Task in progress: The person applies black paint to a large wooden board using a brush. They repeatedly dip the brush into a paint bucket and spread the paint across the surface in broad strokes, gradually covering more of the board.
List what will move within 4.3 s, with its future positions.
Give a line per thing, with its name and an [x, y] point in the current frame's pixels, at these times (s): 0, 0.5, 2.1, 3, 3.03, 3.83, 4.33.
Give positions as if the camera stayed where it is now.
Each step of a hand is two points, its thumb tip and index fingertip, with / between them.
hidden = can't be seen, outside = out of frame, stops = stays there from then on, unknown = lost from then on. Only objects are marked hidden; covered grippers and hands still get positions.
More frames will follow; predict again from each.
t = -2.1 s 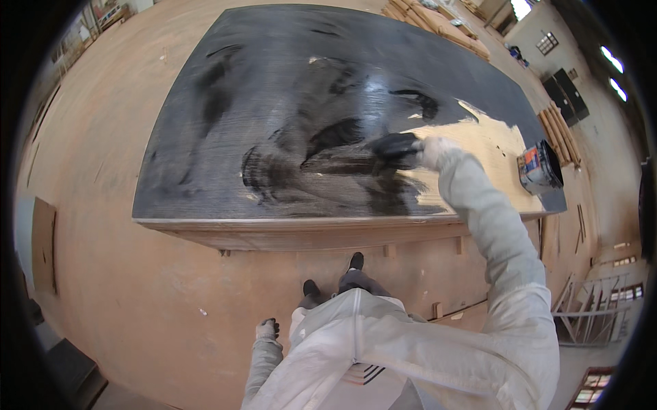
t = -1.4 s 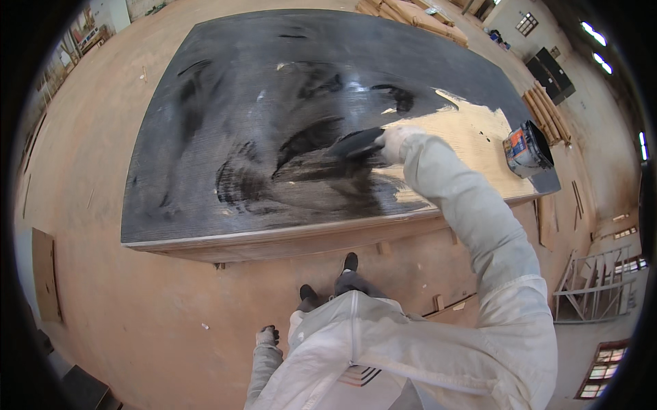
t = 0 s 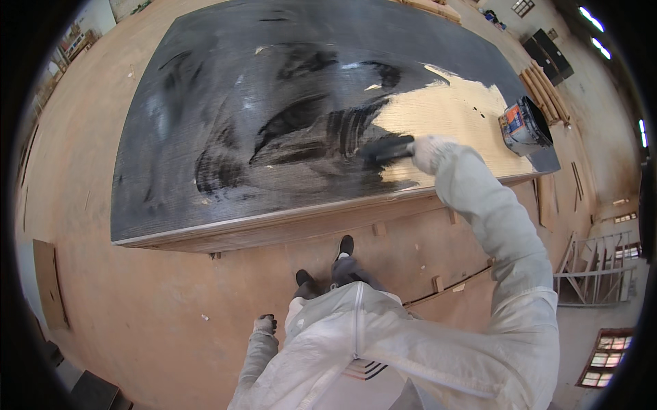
wide black paint brush: [392, 151] [400, 170] [264, 173] [222, 179] [220, 177] [226, 180] [263, 188]
left hand: [270, 314]/[273, 314] [268, 314]/[272, 314] [276, 327]/[280, 326] [275, 335]/[278, 333] [276, 334]/[280, 333] [248, 301]/[249, 295] [282, 245]/[268, 221]
right hand: [412, 158]/[408, 155] [426, 177]/[428, 176] [296, 169]/[303, 165] [241, 164]/[238, 157] [242, 162]/[239, 155] [259, 176]/[259, 170] [270, 212]/[266, 196]

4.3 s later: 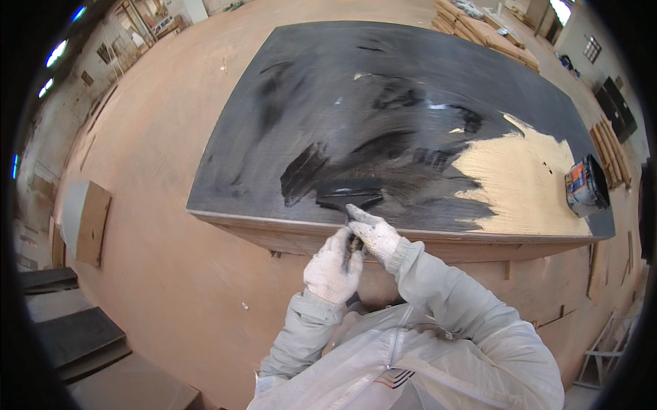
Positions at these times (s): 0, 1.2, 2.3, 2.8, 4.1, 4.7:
wide black paint brush: [349, 200] [359, 81] [364, 83] [361, 86] [446, 109] [448, 135]
left hand: [354, 253]/[347, 229] [344, 84]/[347, 80] [339, 72]/[343, 71] [337, 78]/[339, 75] [436, 104]/[431, 104] [439, 125]/[431, 122]
right hand: [350, 223]/[348, 208] [518, 279]/[515, 273] [493, 290]/[492, 285] [486, 291]/[485, 287] [513, 285]/[509, 280] [511, 280]/[507, 276]

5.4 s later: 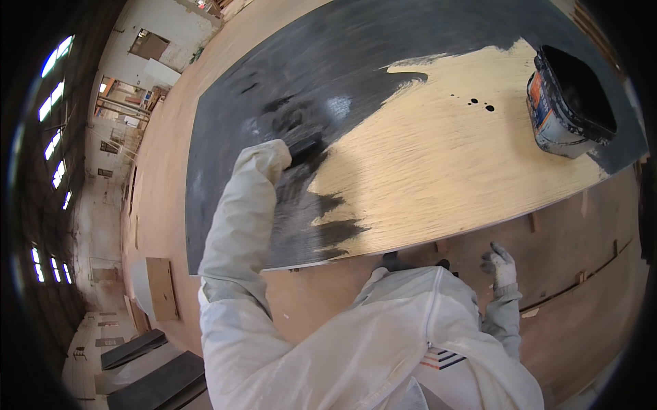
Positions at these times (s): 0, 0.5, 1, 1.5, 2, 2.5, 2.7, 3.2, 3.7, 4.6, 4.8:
wide black paint brush: [304, 150] [304, 154] [310, 149] [310, 148] [326, 113] [353, 123] [270, 130] [311, 213] [294, 204] [309, 237] [306, 236]
left hand: [275, 167]/[274, 163] [280, 166]/[279, 162] [285, 153]/[284, 149] [285, 153]/[284, 149] [300, 128]/[299, 126] [340, 137]/[339, 133] [266, 142]/[264, 138] [299, 241]/[300, 227] [275, 234]/[278, 217] [295, 258]/[297, 246] [293, 257]/[294, 247]
right hand: [493, 254]/[493, 243] [498, 257]/[499, 246] [498, 261]/[499, 250] [498, 260]/[496, 249] [495, 271]/[496, 261] [493, 284]/[496, 275] [498, 268]/[501, 258] [498, 259]/[496, 253] [531, 239]/[529, 231] [526, 241]/[522, 235] [519, 247]/[512, 247]

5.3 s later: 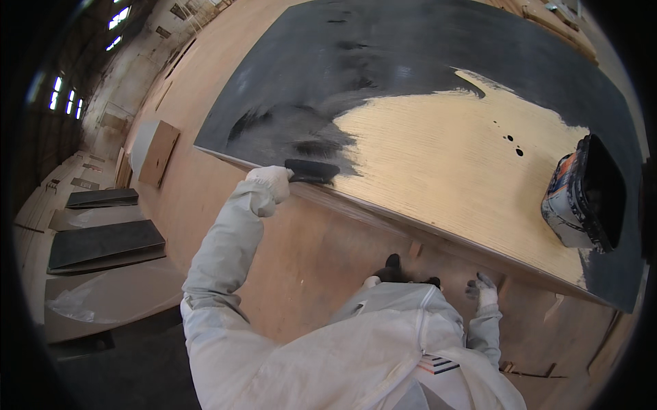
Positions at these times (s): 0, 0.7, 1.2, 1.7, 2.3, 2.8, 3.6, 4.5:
wide black paint brush: [309, 172] [324, 179] [320, 182] [326, 197] [345, 194] [401, 207] [395, 176] [625, 154]
left hand: [287, 187]/[293, 179] [303, 192]/[307, 187] [296, 201]/[299, 191] [304, 215]/[308, 203] [327, 219]/[328, 205] [380, 234]/[382, 215] [425, 232]/[423, 208] [533, 210]/[527, 198]
right hand: [476, 279]/[476, 272] [474, 278]/[473, 270] [478, 288]/[475, 283] [480, 274]/[479, 266] [475, 284]/[474, 277] [459, 284]/[457, 274] [428, 221]/[438, 195] [628, 230]/[641, 222]

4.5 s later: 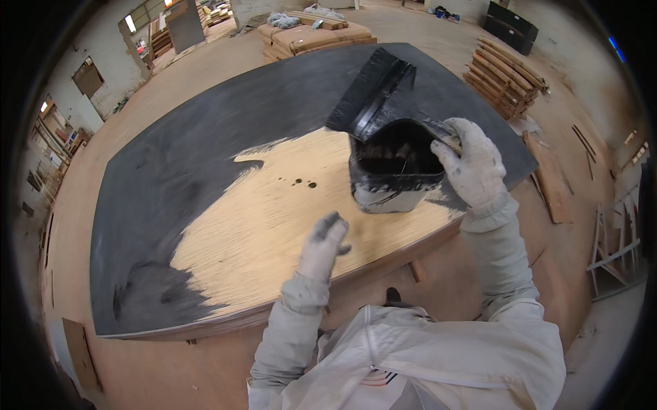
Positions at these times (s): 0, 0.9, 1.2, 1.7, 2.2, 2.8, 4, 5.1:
wide black paint brush: [382, 100] [446, 140] [472, 139] [488, 136] [508, 125] [515, 77] [339, 133] [416, 211]
black paint bucket with orange and blue label: [395, 166] [430, 147] [474, 142] [497, 139] stops
left hand: [342, 223]/[338, 216] [399, 154]/[403, 156] [451, 137]/[451, 144] [481, 129]/[477, 138] [475, 143]/[466, 149] [340, 290]/[343, 284] [298, 369]/[299, 365] [313, 298]/[299, 277]
right hand: [438, 148]/[446, 126] [468, 134]/[462, 132] [487, 136]/[483, 133] [499, 134]/[496, 134] [524, 122]/[515, 121] [545, 95]/[539, 82] [353, 134]/[355, 129] [438, 220]/[430, 209]

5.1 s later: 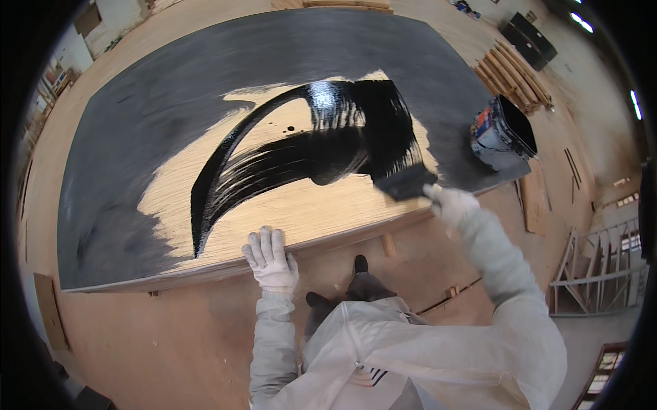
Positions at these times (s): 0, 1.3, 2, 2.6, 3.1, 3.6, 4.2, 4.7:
wide black paint brush: [409, 183] [327, 213] [348, 181] [260, 127] [259, 119] [249, 108] [222, 141] [193, 160]
left hand: [286, 257]/[276, 232] [286, 357]/[284, 356] [299, 340]/[301, 340] [295, 354]/[295, 352] [290, 354]/[290, 352] [293, 338]/[294, 336] [261, 350]/[263, 348] [260, 355]/[263, 354]
right hand: [431, 197]/[423, 184] [349, 235]/[348, 220] [369, 194]/[364, 180] [297, 125]/[288, 120] [285, 108]/[282, 108] [268, 105]/[262, 103] [243, 141]/[235, 137] [219, 160]/[209, 152]

